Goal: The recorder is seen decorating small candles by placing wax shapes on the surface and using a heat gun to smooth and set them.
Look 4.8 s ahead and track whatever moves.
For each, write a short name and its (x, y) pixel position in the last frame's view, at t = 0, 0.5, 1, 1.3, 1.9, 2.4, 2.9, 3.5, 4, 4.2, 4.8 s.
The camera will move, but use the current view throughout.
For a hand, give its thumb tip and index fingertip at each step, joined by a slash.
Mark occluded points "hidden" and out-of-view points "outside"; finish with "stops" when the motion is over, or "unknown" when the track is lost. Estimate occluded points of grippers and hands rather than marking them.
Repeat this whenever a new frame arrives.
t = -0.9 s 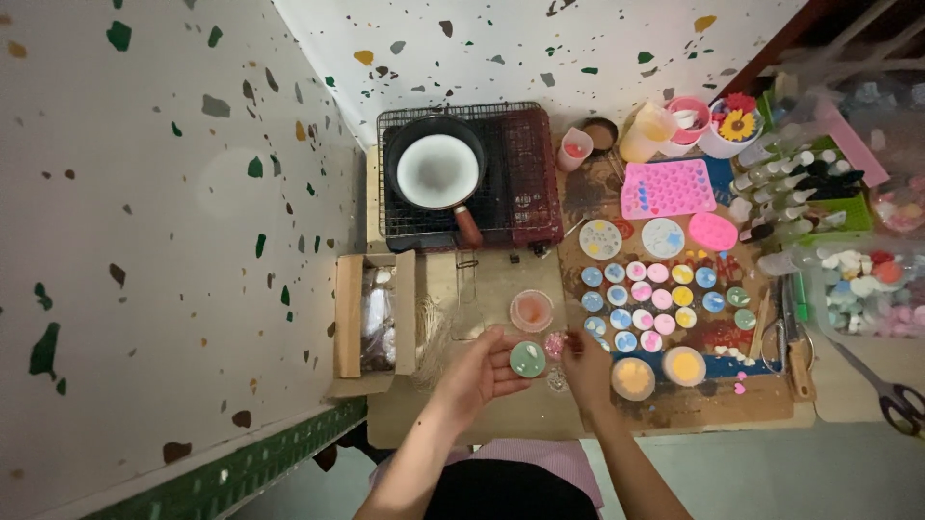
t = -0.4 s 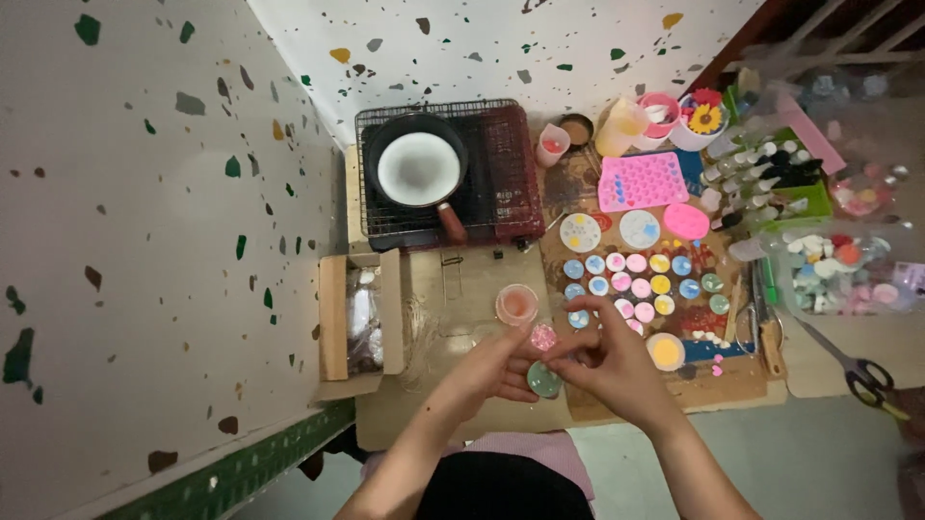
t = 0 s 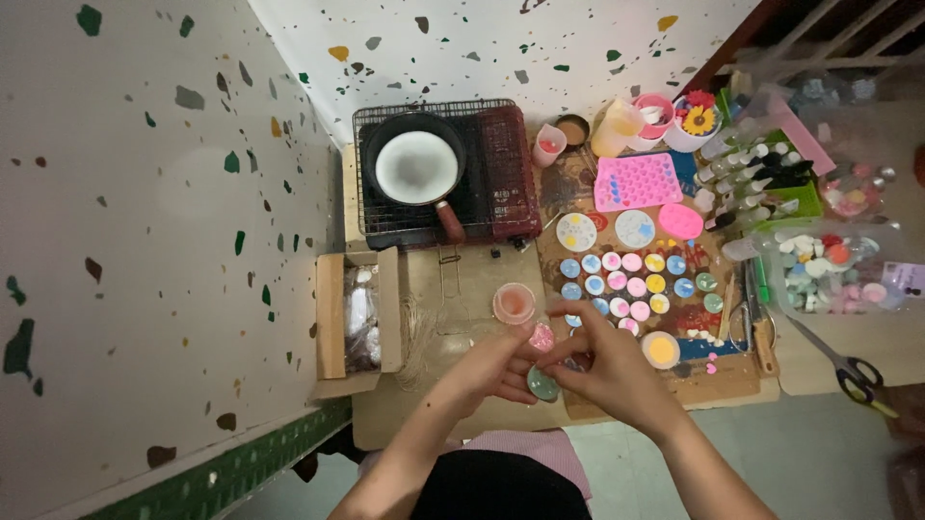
green tealight candle: (542, 383) (544, 381) (544, 381) (545, 382) (546, 386) (548, 390) (548, 393) (550, 392) (557, 350) (567, 353) (645, 441)
left hand: (523, 323)/(548, 366) (524, 323)/(548, 362) (523, 319)/(549, 366) (525, 317)/(553, 359) (526, 317)/(552, 361) (527, 318)/(555, 366) (529, 322)/(555, 367) (528, 319)/(557, 363) (511, 308)/(560, 328) (521, 309)/(573, 333) (625, 366)/(656, 421)
right hand: (550, 377)/(547, 314) (569, 377)/(547, 308) (576, 381)/(541, 319) (560, 365)/(542, 314) (573, 371)/(542, 322) (557, 376)/(537, 320) (551, 384)/(534, 323) (551, 382)/(538, 318) (621, 347)/(637, 327) (637, 372)/(639, 363) (622, 454)/(675, 433)

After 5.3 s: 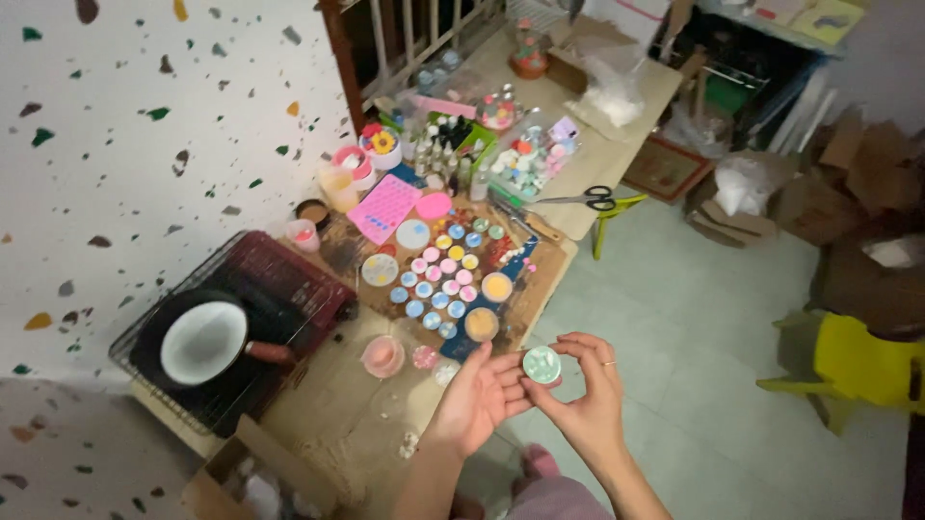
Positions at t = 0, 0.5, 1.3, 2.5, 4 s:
green tealight candle: (542, 364) (664, 394) outside outside outside
left hand: (485, 343)/(538, 356) (621, 359)/(660, 382) outside outside outside
right hand: (526, 385)/(551, 351) (809, 485)/(826, 476) outside unknown

